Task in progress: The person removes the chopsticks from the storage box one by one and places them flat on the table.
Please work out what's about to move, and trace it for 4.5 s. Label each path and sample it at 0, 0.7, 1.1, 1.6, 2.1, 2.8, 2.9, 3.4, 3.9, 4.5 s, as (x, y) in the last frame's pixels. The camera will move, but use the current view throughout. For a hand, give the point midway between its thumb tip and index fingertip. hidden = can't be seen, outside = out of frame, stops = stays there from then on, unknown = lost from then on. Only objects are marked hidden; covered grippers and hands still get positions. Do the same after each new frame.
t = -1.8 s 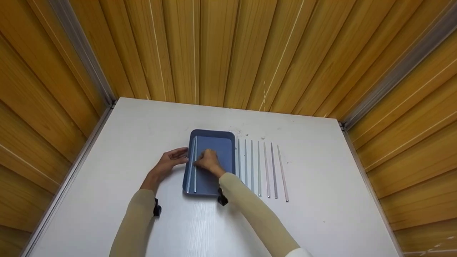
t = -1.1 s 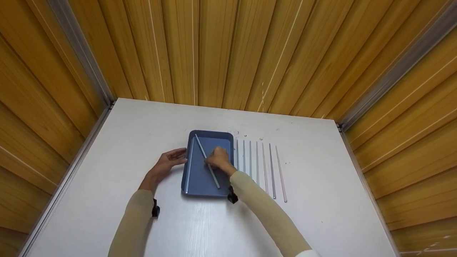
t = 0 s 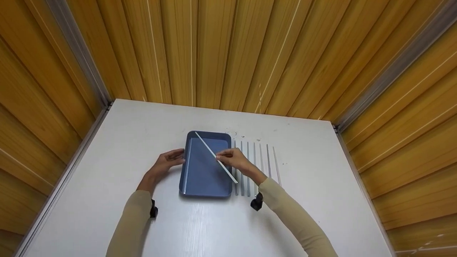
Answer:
pale green chopstick: (216, 158) (232, 160) (245, 163) (257, 162) (280, 165) (286, 174) (287, 174) (286, 175) (286, 174) hidden
right hand: (220, 159) (235, 160) (247, 162) (261, 164) (282, 167) (290, 174) (290, 175) (289, 176) (290, 173) (265, 148)

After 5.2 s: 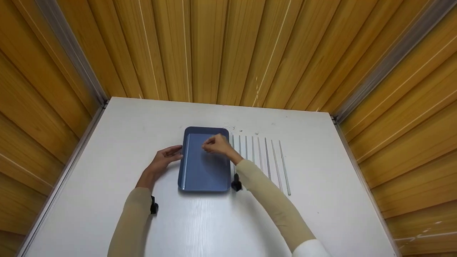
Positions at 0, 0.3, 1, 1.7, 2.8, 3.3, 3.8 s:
pale blue chopstick: (186, 162) (186, 162) (186, 162) (190, 163) (208, 156) (215, 153) (232, 152)
right hand: (207, 149) (195, 159) (191, 163) (194, 165) (212, 158) (218, 153) (235, 152)

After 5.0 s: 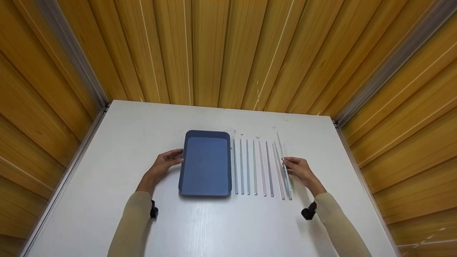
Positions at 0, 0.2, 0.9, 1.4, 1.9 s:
pale blue chopstick: (284, 163) (292, 164) (296, 171) stops
right hand: (287, 162) (294, 164) (300, 171) stops

